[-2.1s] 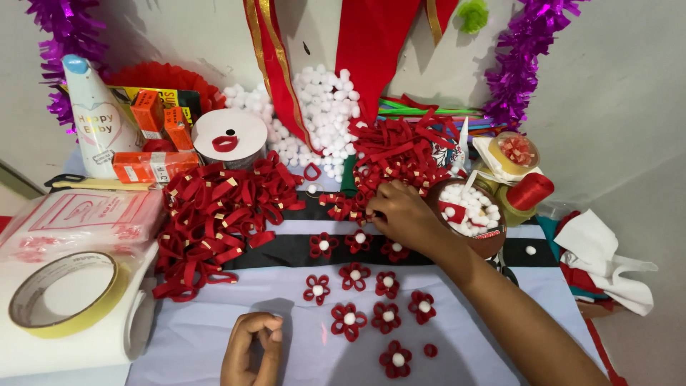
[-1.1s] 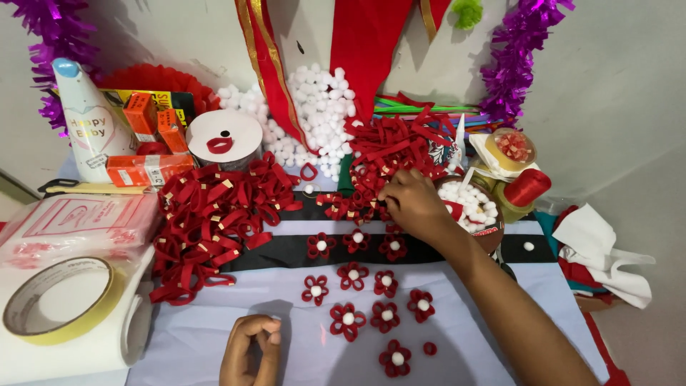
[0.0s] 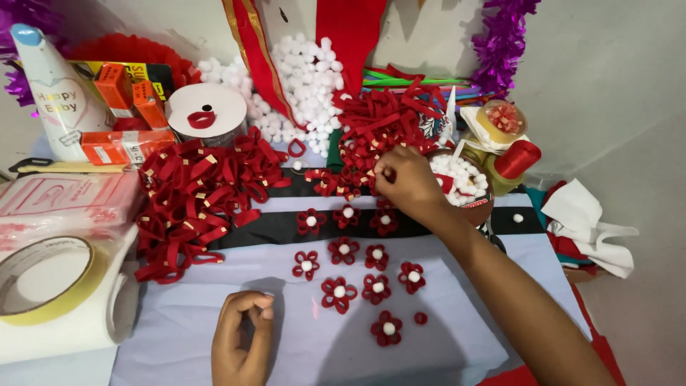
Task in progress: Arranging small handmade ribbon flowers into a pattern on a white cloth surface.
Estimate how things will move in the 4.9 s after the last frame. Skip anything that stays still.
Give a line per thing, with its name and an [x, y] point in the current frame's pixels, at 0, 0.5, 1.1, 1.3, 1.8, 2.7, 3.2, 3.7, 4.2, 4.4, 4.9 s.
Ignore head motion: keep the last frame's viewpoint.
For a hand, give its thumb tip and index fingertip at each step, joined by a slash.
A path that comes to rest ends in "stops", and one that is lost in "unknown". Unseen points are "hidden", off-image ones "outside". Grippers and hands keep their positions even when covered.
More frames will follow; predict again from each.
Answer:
small red ribbon loop: [387, 173] [387, 168] [393, 195] [426, 270] [437, 317] [440, 322] [434, 324] stops
right hand: [382, 176]/[382, 178] [391, 173]/[390, 171] [397, 196]/[398, 201] [436, 274]/[430, 271] [447, 330]/[438, 320] [441, 334]/[438, 312] [427, 331]/[437, 320] [433, 338]/[434, 311] [432, 333]/[432, 315] stops

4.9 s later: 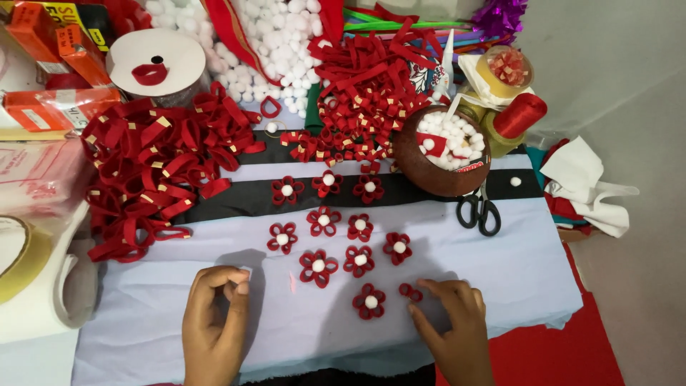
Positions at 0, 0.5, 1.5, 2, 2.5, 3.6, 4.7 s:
small red ribbon loop: hidden hidden hidden hidden [379, 152] [442, 287] [450, 274]
right hand: [412, 306]/[419, 282] [426, 199]/[414, 188] [369, 155]/[361, 160] [359, 162]/[351, 149] [380, 160]/[381, 157] [443, 300]/[441, 277] [450, 283]/[454, 266]

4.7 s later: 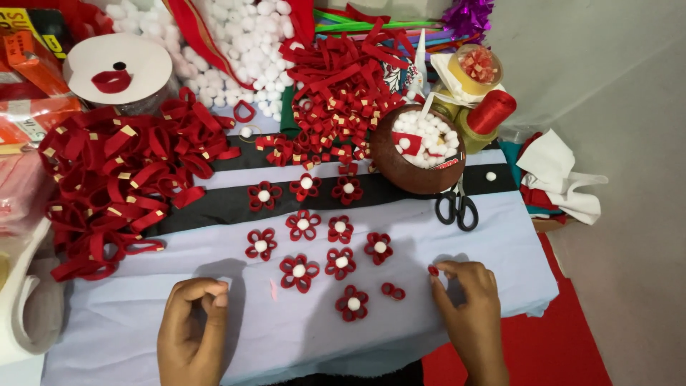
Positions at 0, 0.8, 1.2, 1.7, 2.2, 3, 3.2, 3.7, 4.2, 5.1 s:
small red ribbon loop: [433, 271] [336, 151] hidden hidden hidden hidden hidden hidden hidden hidden
small red ribbon loop: hidden hidden hidden hidden hidden [419, 249] [427, 285] [381, 303] stops
right hand: [434, 280]/[437, 263] [341, 152]/[343, 149] [361, 157]/[352, 167] [363, 151]/[352, 147] [351, 149]/[344, 155] [432, 260]/[425, 251] [435, 295]/[431, 286] [391, 312]/[386, 304] [389, 315]/[390, 298] [390, 309]/[391, 296]

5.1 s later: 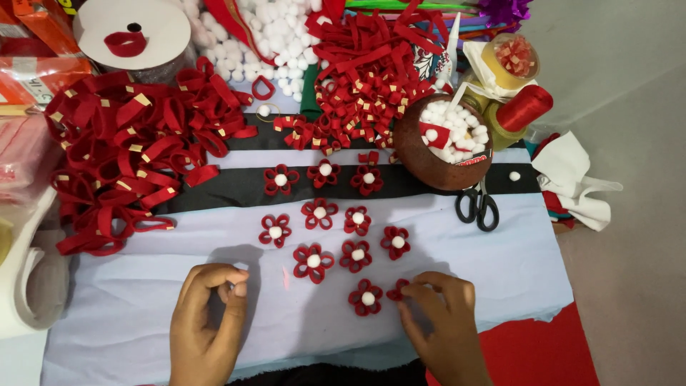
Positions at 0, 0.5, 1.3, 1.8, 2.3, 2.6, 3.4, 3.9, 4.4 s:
right hand: [401, 304]/[404, 290] [407, 310]/[405, 297] [439, 283]/[437, 272] [393, 145]/[388, 149] [389, 138]/[367, 123] [395, 148]/[373, 160] [386, 142]/[379, 134] [380, 136]/[379, 129] [426, 222]/[425, 207]

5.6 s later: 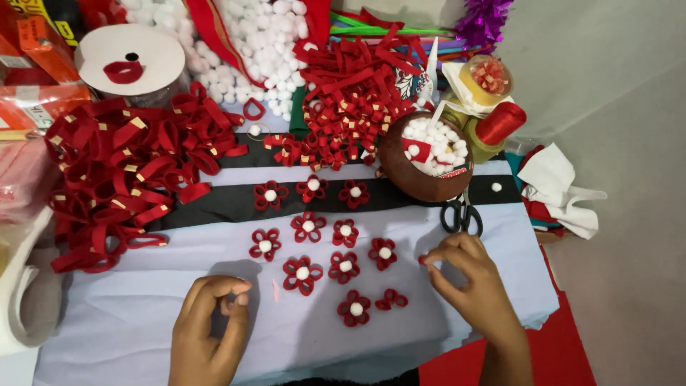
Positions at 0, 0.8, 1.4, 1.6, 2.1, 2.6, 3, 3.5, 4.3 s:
small red ribbon loop: [423, 259] [436, 291] [399, 320] [398, 317] [394, 311] stops
left hand: [240, 299]/[247, 290] [245, 298]/[252, 289] [246, 297]/[253, 289] [247, 297]/[254, 289] [249, 296]/[256, 289] [249, 296]/[257, 287] [248, 294]/[256, 287] stops
right hand: [428, 266]/[423, 263] [438, 301]/[436, 294] [402, 328]/[400, 317] [403, 324]/[402, 317] [396, 319]/[396, 313] [421, 315]/[423, 309] [451, 229]/[450, 223] [358, 153]/[331, 155] [346, 147]/[333, 141]

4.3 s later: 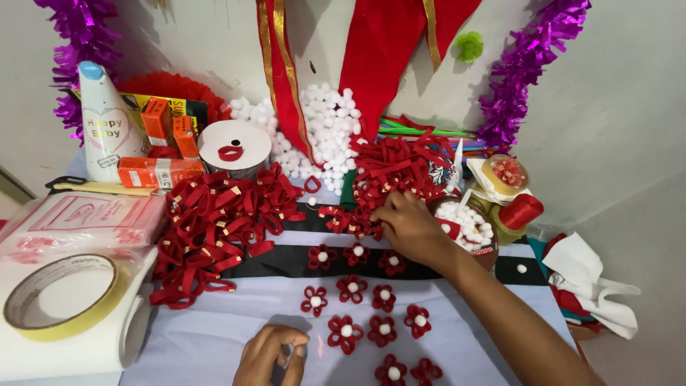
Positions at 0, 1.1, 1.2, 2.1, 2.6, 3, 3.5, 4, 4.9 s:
right hand: [384, 224]/[372, 218] [356, 218]/[358, 218] [360, 213]/[360, 214] [348, 227]/[343, 223] [366, 214]/[367, 214] [366, 216]/[369, 216] [349, 229]/[343, 228] [359, 210]/[359, 218] [355, 214]/[356, 220]

